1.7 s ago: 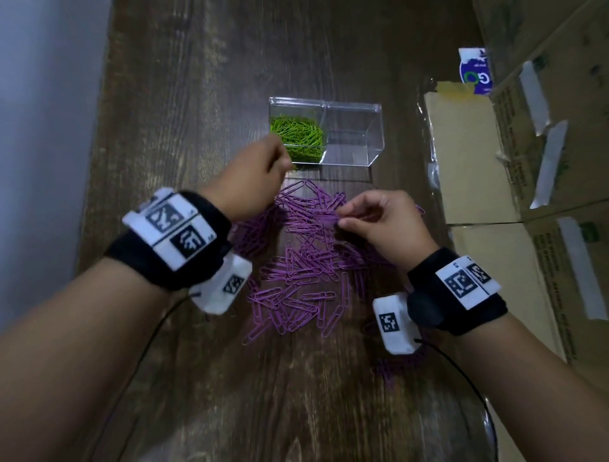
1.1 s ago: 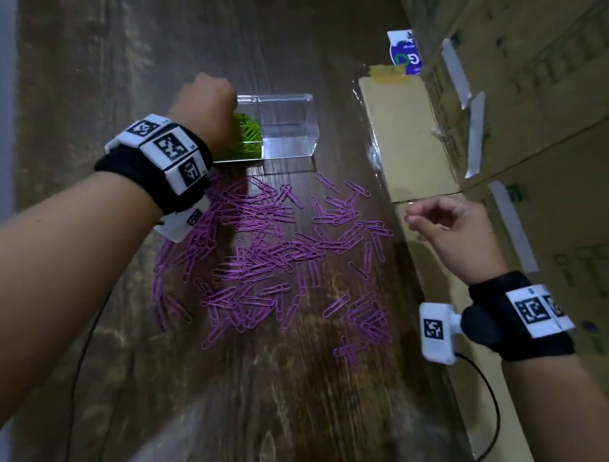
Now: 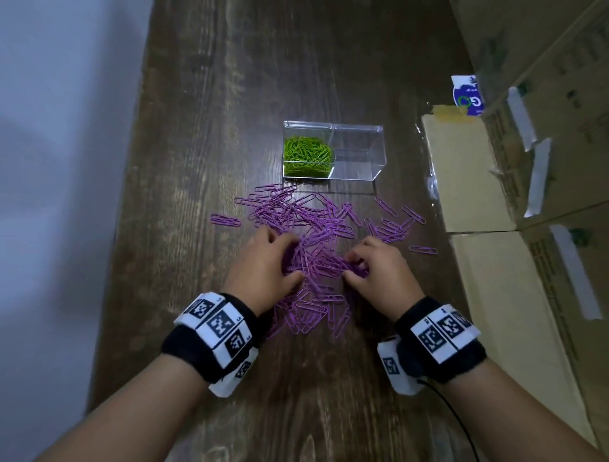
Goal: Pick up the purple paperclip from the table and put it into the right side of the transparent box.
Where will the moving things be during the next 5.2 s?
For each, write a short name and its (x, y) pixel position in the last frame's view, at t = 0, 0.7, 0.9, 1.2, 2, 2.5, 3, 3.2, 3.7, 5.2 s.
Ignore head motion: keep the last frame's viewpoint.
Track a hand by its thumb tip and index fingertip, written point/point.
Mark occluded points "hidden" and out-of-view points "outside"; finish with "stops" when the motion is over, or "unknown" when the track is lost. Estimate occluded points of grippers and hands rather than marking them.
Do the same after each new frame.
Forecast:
bunch of purple paperclips: (350, 268) (374, 146) (367, 113) (354, 160) (354, 160) (354, 160) (354, 160) (354, 160) hidden hidden
bunch of purple paperclips: (295, 259) (317, 232) (334, 205) (355, 150) (352, 160) (352, 160) (352, 160) (352, 160) hidden hidden
bunch of purple paperclips: hidden hidden hidden hidden (375, 232) (340, 256) (361, 229) (378, 166) (361, 159) (361, 159)
bunch of purple paperclips: hidden hidden hidden hidden hidden (313, 263) (317, 249) (320, 239) (369, 143) (358, 158)
left hand: (306, 273)/(299, 234) (314, 232)/(322, 223) (330, 199)/(340, 189) (352, 146)/(361, 137) (312, 198)/(305, 198) (325, 304)/(316, 243) (316, 257)/(315, 253) (319, 244)/(318, 237) (366, 150)/(362, 148) (318, 293)/(307, 227)
right hand: (344, 274)/(345, 267) (373, 151)/(377, 149) (360, 112)/(366, 110) (360, 133)/(363, 126) (357, 240)/(373, 208) (335, 269)/(329, 248) (363, 224)/(364, 212) (377, 164)/(379, 149) (394, 136)/(392, 116) (388, 337)/(409, 274)

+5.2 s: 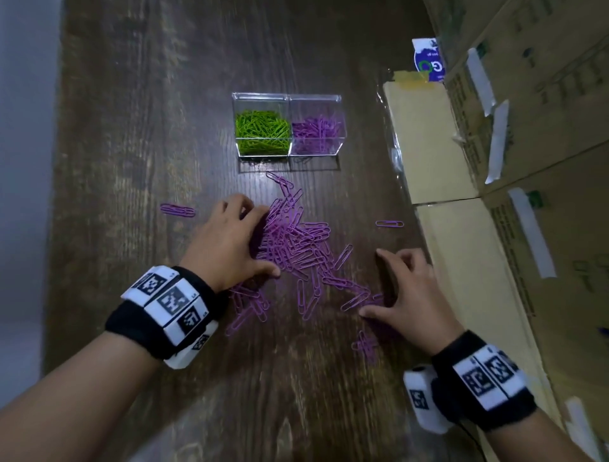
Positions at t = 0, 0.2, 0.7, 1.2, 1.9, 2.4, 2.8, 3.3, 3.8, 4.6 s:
bunch of purple paperclips: (312, 250) (327, 251) (319, 226) (329, 102) hidden hidden hidden hidden hidden hidden
bunch of purple paperclips: (274, 238) (289, 240) (285, 229) (293, 205) (330, 111) (338, 123) (318, 128) (318, 128) (318, 128) hidden
bunch of purple paperclips: hidden hidden hidden hidden hidden hidden hidden (294, 231) (308, 233) (308, 120)
bunch of purple paperclips: hidden hidden hidden hidden hidden hidden hidden (264, 246) (268, 239) (282, 238)
left hand: (283, 277)/(268, 209) (292, 259)/(284, 219) (280, 237)/(281, 231) (289, 212)/(289, 207) (327, 117)/(327, 113) (335, 128)/(317, 113) (272, 181)/(267, 176) (287, 315)/(251, 220) (274, 260)/(267, 228) (283, 242)/(281, 235)
right hand: (358, 314)/(376, 250) (318, 280)/(335, 225) (319, 234)/(313, 225) (324, 108)/(324, 94) (381, 151)/(379, 130) (366, 239)/(383, 207) (351, 209)/(347, 195) (278, 261)/(273, 202) (305, 243)/(300, 230) (314, 118)/(307, 108)

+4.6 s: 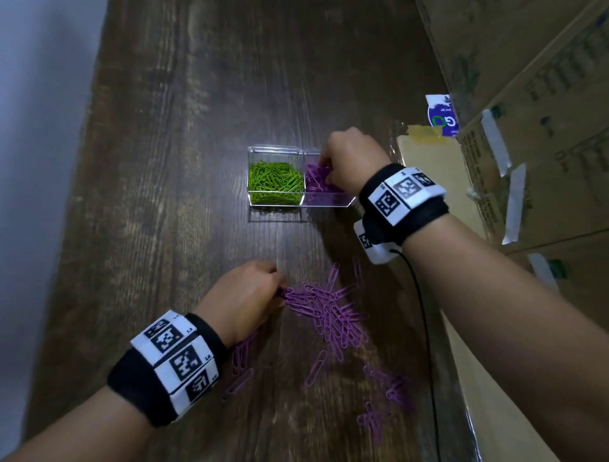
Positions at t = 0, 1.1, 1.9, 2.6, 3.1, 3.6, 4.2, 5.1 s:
bunch of purple paperclips: (288, 293) (346, 165) (331, 174) (328, 180) (328, 180) (328, 180) (328, 180) hidden
bunch of purple paperclips: hidden hidden hidden (386, 381) (363, 361) (348, 363) (333, 318) (352, 183)
bunch of purple paperclips: hidden hidden hidden (243, 348) (254, 337) (279, 357) (300, 308) (294, 279)
left hand: (289, 299)/(287, 290) (356, 152)/(355, 147) (322, 175)/(321, 171) (226, 384)/(181, 312) (256, 379)/(249, 328) (256, 353)/(258, 350) (297, 371)/(301, 274) (301, 280)/(301, 274)
right hand: (328, 173)/(321, 163) (360, 192)/(364, 181) (340, 172)/(336, 173) (377, 391)/(406, 321) (351, 383)/(356, 342) (351, 367)/(352, 362) (308, 347)/(339, 293) (347, 189)/(344, 178)

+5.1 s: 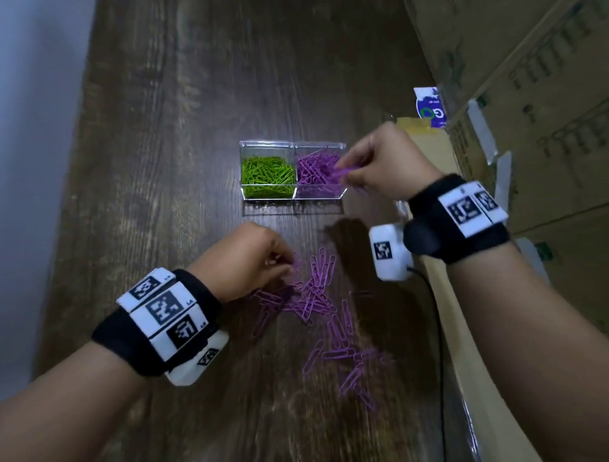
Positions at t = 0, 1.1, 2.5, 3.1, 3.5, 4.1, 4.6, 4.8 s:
bunch of purple paperclips: (288, 269) (341, 172) (322, 174) hidden hidden hidden hidden hidden
bunch of purple paperclips: (314, 286) (314, 286) (314, 285) (300, 219) (287, 198) (313, 112) (334, 168) (331, 168)
left hand: (295, 269)/(295, 264) (339, 170)/(338, 163) (311, 288)/(304, 278) (306, 228)/(294, 223) (295, 204)/(288, 200) (323, 120)/(312, 119) (338, 162)/(332, 157) (339, 177)/(335, 160)
right hand: (338, 179)/(335, 169) (369, 264)/(358, 258) (336, 307)/(340, 302) (329, 168)/(324, 158) (314, 197)/(310, 182) (326, 160)/(325, 150) (371, 164)/(370, 150) (348, 175)/(346, 151)

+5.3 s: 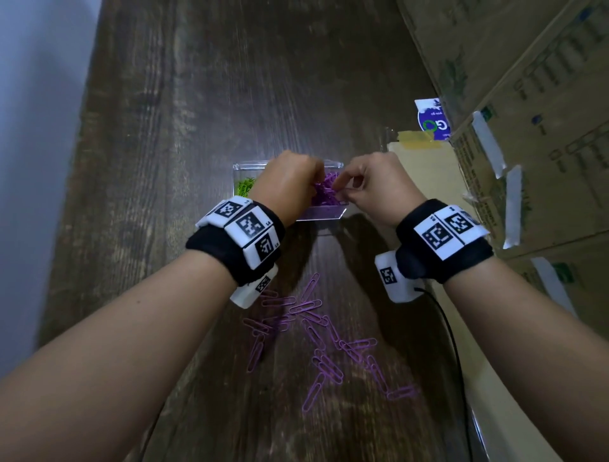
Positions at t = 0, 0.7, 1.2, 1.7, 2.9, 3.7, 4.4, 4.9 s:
bunch of purple paperclips: hidden hidden hidden (363, 358) (356, 346) (320, 336) (349, 241) (329, 187)
bunch of purple paperclips: hidden hidden hidden hidden (278, 317) (295, 314) (284, 245) (319, 179)
left hand: (313, 185)/(322, 179) (310, 211)/(310, 213) (313, 230)/(316, 201) (324, 219)/(316, 187) (274, 337)/(271, 296) (287, 316)/(281, 305) (282, 250)/(278, 265) (321, 172)/(306, 176)
right hand: (337, 192)/(333, 186) (325, 169)/(323, 165) (330, 161)/(335, 160) (324, 192)/(322, 186) (367, 360)/(363, 344) (305, 355)/(321, 311) (349, 253)/(352, 252) (337, 161)/(328, 153)

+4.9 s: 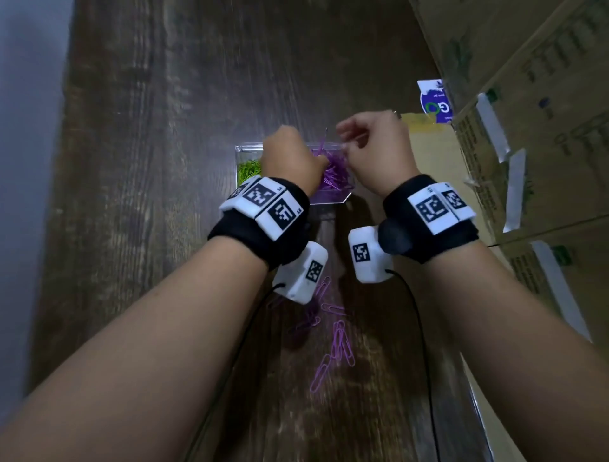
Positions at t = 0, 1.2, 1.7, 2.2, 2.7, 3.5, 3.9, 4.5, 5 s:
bunch of purple paperclips: (342, 343) (342, 343) (342, 343) (342, 343) (342, 343) (340, 338) (330, 332) (344, 206) (323, 164)
left hand: (327, 154)/(311, 158) (313, 162)/(311, 137) (321, 169)/(325, 168) (340, 177)/(330, 169) (289, 308)/(277, 300) (318, 335)/(298, 294) (291, 320)/(289, 323) (287, 247)/(287, 252) (312, 153)/(306, 152)
right hand: (343, 142)/(334, 134) (337, 162)/(337, 147) (332, 173)/(334, 166) (349, 170)/(340, 166) (323, 315)/(333, 299) (326, 348)/(340, 328) (327, 337)/(327, 322) (342, 199)/(345, 192) (318, 165)/(326, 159)

